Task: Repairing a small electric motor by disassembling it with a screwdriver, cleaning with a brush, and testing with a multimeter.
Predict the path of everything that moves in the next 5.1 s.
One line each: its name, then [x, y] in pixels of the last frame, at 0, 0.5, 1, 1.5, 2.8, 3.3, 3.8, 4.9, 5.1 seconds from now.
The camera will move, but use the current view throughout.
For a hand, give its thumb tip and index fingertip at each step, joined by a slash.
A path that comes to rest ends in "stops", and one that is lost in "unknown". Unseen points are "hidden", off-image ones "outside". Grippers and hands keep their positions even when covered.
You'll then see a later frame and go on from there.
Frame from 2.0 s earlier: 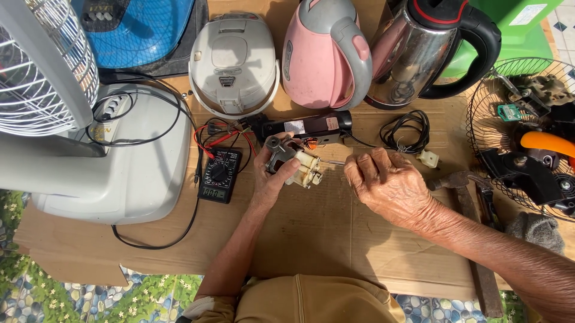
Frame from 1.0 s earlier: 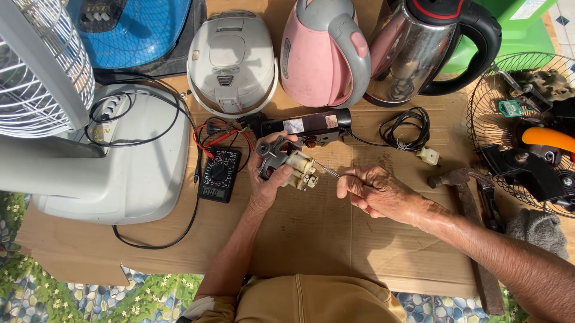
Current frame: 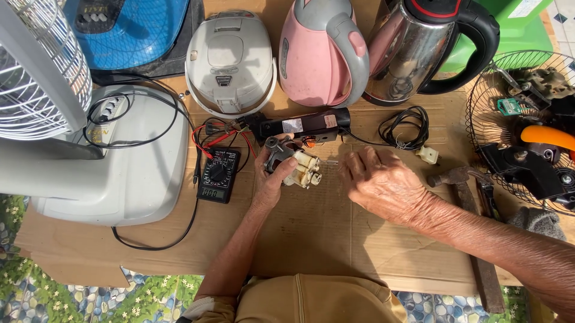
small electric motor with cream plastic housing: [292, 161] [289, 163] [286, 161] [288, 163] [291, 169] [278, 170] [282, 168] stops
slim clear-handled screwdriver: [335, 162] [340, 176] [336, 167] [333, 165] [337, 168] [331, 174] [333, 168] stops
left hand: [294, 162]/[291, 137] [295, 171]/[284, 136] [290, 164]/[284, 135] [293, 164]/[289, 141] [289, 169]/[288, 144] [280, 174]/[271, 140] [285, 172]/[275, 140] [287, 169]/[280, 142] [280, 166]/[284, 143]
right hand: [355, 166]/[358, 160] [347, 177]/[347, 194] [357, 187]/[354, 178] [353, 166]/[350, 156] [362, 160]/[350, 150] [340, 180]/[336, 192] [353, 180]/[344, 170] [345, 177]/[345, 163] [353, 176]/[340, 161]

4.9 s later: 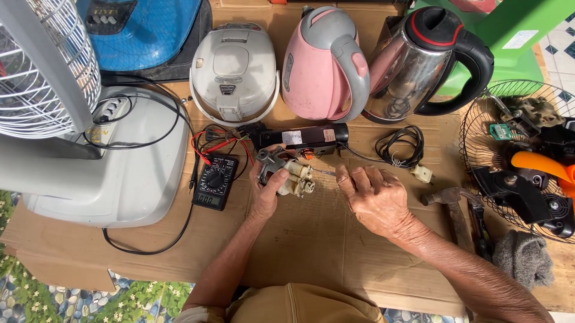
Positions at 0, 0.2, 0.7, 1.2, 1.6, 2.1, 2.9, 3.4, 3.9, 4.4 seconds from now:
small electric motor with cream plastic housing: [286, 172] [284, 176] [276, 165] [276, 159] [285, 173] [292, 173] stops
slim clear-handled screwdriver: [332, 173] [329, 175] [345, 178] [358, 177] [352, 176] [362, 178] [342, 187] stops
left hand: [288, 173]/[281, 147] [280, 171]/[285, 148] [251, 148]/[290, 140] [248, 145]/[296, 140] [257, 153]/[309, 154] [266, 154]/[315, 156] [266, 153]/[310, 153] [265, 154]/[301, 146] [269, 156]/[299, 147] [276, 155]/[301, 149]
right hand: [344, 183]/[344, 170] [352, 183]/[339, 168] [348, 187]/[351, 181] [363, 184]/[363, 174] [355, 183]/[357, 169] [367, 192]/[374, 179] [347, 199]/[351, 191] [347, 199]/[352, 191] [351, 198]/[356, 190] [353, 196]/[354, 193]

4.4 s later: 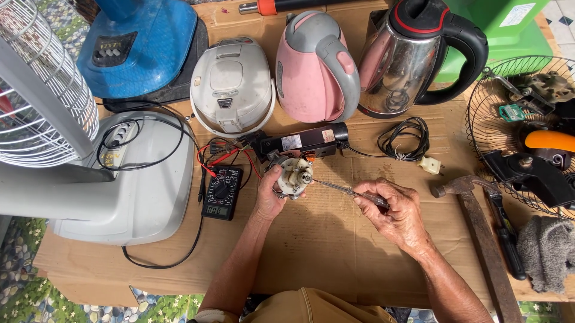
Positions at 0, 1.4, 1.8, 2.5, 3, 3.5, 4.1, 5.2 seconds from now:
slim clear-handled screwdriver: [347, 190] [342, 195] [341, 192] [337, 193] [334, 189] [331, 190] [334, 189] [329, 183]
left hand: [278, 163]/[302, 155] [279, 157]/[292, 156] [285, 159]/[294, 157] [279, 153]/[296, 156] [275, 155]/[291, 150] [275, 153]/[292, 152] [272, 152]/[291, 156] [266, 150]/[291, 154]
right hand: [356, 197]/[357, 194] [348, 201]/[365, 213] [345, 197]/[361, 205] [349, 196]/[347, 188] [338, 194]/[341, 206] [345, 193]/[353, 191] [340, 190]/[348, 201] [334, 189]/[340, 180]

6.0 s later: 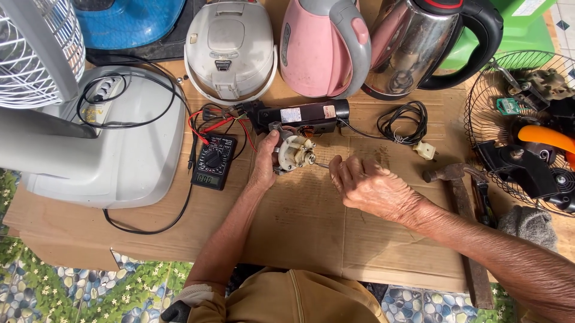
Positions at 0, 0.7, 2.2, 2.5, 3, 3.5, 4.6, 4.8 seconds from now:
slim clear-handled screwdriver: [326, 166] [337, 163] [333, 159] [331, 157] [336, 161] [331, 160] [332, 169] [331, 165]
left hand: [277, 129]/[293, 131] [274, 132]/[288, 121] [263, 130]/[286, 122] [264, 128]/[284, 124] [266, 127]/[285, 123] [268, 125]/[287, 127] [273, 131]/[287, 125] [263, 126]/[292, 136]
right hand: [352, 172]/[344, 160] [343, 168]/[339, 174] [340, 162]/[351, 168] [342, 156]/[347, 161] [338, 163]/[352, 174] [346, 156]/[349, 154] [341, 171]/[338, 172] [335, 165]/[333, 164]

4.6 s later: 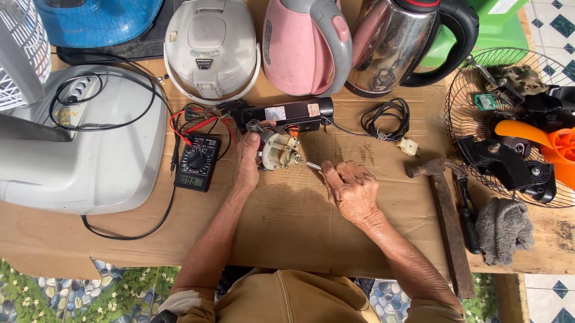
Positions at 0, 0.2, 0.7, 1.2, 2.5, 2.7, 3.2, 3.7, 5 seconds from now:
slim clear-handled screwdriver: [317, 167] [316, 163] [351, 151] [369, 145] [377, 152] stops
small black-handled paintbrush: [464, 196] [464, 196] [464, 196] [464, 196] [464, 196] [472, 197] [471, 195] [500, 200] [368, 169]
left hand: [257, 131]/[271, 125] [247, 126]/[277, 135] [252, 130]/[277, 128] [264, 134]/[281, 130] [261, 135]/[279, 131] [263, 136]/[282, 132] [261, 133]/[281, 131] [260, 135]/[280, 134] [266, 135]/[292, 133]
right hand: [326, 169]/[324, 170] [320, 164]/[318, 162] [349, 157]/[351, 147] [371, 150]/[374, 141] [466, 205]/[477, 197] [468, 209]/[478, 203] [461, 205]/[477, 203] [491, 204]/[501, 210] [367, 176]/[359, 174]

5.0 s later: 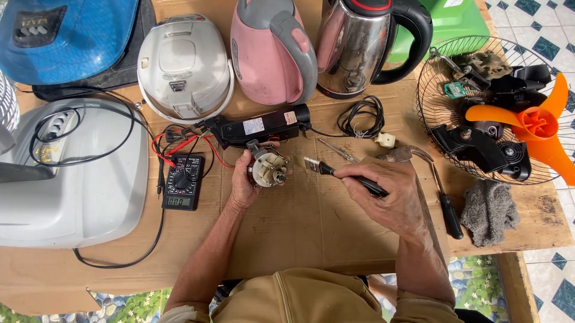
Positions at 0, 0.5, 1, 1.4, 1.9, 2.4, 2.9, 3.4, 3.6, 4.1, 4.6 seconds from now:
small electric motor with cream plastic housing: [268, 168] [270, 170] [270, 171] [271, 173] [271, 175] [267, 172] [260, 168] [263, 169] [264, 172] [273, 179] [278, 186]
small black-handled paintbrush: [334, 172] [309, 183] [319, 171] [302, 186] [320, 164] [308, 179] [315, 175] [320, 168] [310, 170] [311, 156] [301, 170]
left hand: [247, 148]/[273, 142] [247, 149]/[274, 144] [248, 149]/[275, 145] [249, 149]/[281, 151] [252, 147]/[282, 158] [246, 150]/[282, 149] [238, 148]/[274, 144] [239, 149]/[275, 147] [241, 148]/[276, 150] [255, 153]/[276, 153] [262, 163]/[282, 161]
right hand: [343, 178]/[335, 177] [325, 190]/[316, 190] [331, 171]/[323, 168] [316, 190]/[308, 187] [330, 183]/[324, 180] [323, 191]/[319, 182] [331, 177]/[326, 179] [329, 168]/[324, 168] [326, 168]/[322, 168] [325, 157]/[321, 156] [317, 169]/[315, 167]

